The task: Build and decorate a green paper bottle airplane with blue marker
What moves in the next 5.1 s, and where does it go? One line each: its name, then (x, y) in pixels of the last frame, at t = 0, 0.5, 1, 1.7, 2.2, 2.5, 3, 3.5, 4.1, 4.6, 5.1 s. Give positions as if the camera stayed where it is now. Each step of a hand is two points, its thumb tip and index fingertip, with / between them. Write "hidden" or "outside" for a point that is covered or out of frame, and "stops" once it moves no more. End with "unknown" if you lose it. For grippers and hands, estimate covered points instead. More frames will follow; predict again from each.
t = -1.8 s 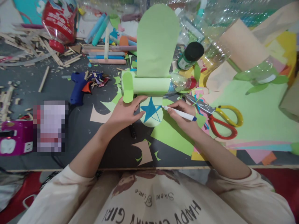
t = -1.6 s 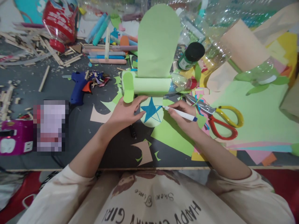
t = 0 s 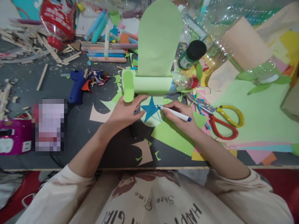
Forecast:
white marker with blue end: (176, 113) (175, 113) (179, 112) (178, 113) (176, 114) (176, 114) (180, 112) (180, 113) (176, 115) (174, 120) (174, 120)
right hand: (163, 111)/(162, 111) (162, 112)/(161, 112) (163, 110)/(165, 111) (162, 110)/(165, 112) (161, 112)/(162, 113) (162, 112)/(162, 113) (166, 110)/(166, 111) (167, 109)/(168, 111) (162, 114)/(161, 114) (158, 120)/(159, 121) (159, 119)/(159, 121)

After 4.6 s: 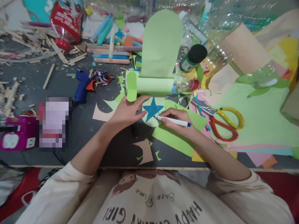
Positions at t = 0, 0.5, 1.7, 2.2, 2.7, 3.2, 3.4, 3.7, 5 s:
white marker with blue end: (175, 121) (175, 121) (176, 121) (176, 120) (178, 118) (177, 119) (178, 117) (177, 117) (181, 115)
right hand: (159, 120)/(160, 122) (160, 120)/(160, 122) (161, 119)/(162, 122) (162, 119)/(163, 121) (163, 116)/(164, 119) (163, 119)/(164, 121) (163, 115)/(165, 117) (162, 117)/(164, 119) (165, 115)/(167, 117)

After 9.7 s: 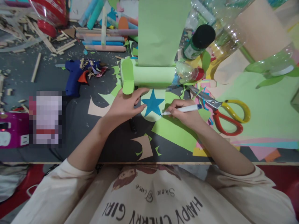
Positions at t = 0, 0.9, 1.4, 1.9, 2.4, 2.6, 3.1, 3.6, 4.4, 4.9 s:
white marker with blue end: (183, 110) (182, 110) (188, 110) (198, 71) (190, 62) (195, 62) (159, 99) (217, 93) (188, 102) (189, 99)
green paper bottle airplane: (156, 74) (156, 74) (156, 74) (156, 67) (155, 58) (158, 35) (162, 58) (169, 71) (160, 76) (159, 76)
left hand: (144, 104)/(148, 92) (144, 104)/(148, 92) (144, 102)/(147, 92) (129, 87)/(134, 87) (128, 85)/(132, 85) (131, 88)/(139, 85) (144, 93)/(137, 65) (134, 88)/(132, 79) (145, 99)/(149, 92) (148, 108)/(151, 94)
right hand: (165, 108)/(170, 115) (166, 109)/(169, 115) (177, 104)/(167, 108) (181, 78)/(180, 61) (172, 79)/(177, 56) (170, 73)/(181, 51) (146, 106)/(142, 90) (218, 97)/(206, 66) (191, 94)/(170, 88) (188, 90)/(169, 91)

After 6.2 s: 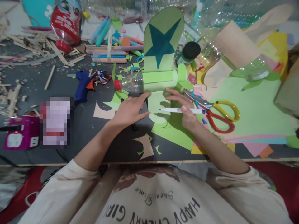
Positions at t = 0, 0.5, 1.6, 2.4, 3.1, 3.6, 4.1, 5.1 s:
white marker with blue end: (182, 110) (186, 99) (188, 102) (162, 105) (161, 105) (165, 104) (171, 103) (184, 103)
right hand: (182, 106)/(164, 102) (188, 91)/(167, 94) (184, 94)/(171, 104) (150, 106)/(151, 107) (148, 106)/(149, 108) (153, 106)/(153, 108) (157, 103)/(161, 106) (171, 101)/(176, 107)

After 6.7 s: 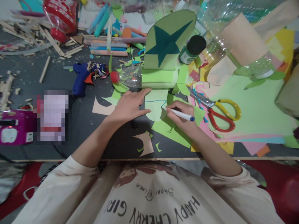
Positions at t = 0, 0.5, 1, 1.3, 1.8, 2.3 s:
white marker with blue end: (179, 114) (169, 122) (166, 125) (182, 105) (174, 101) (174, 101)
right hand: (165, 110)/(168, 115) (158, 117)/(159, 123) (153, 123)/(153, 126) (167, 103)/(166, 106) (166, 100)/(160, 98) (165, 100)/(158, 97)

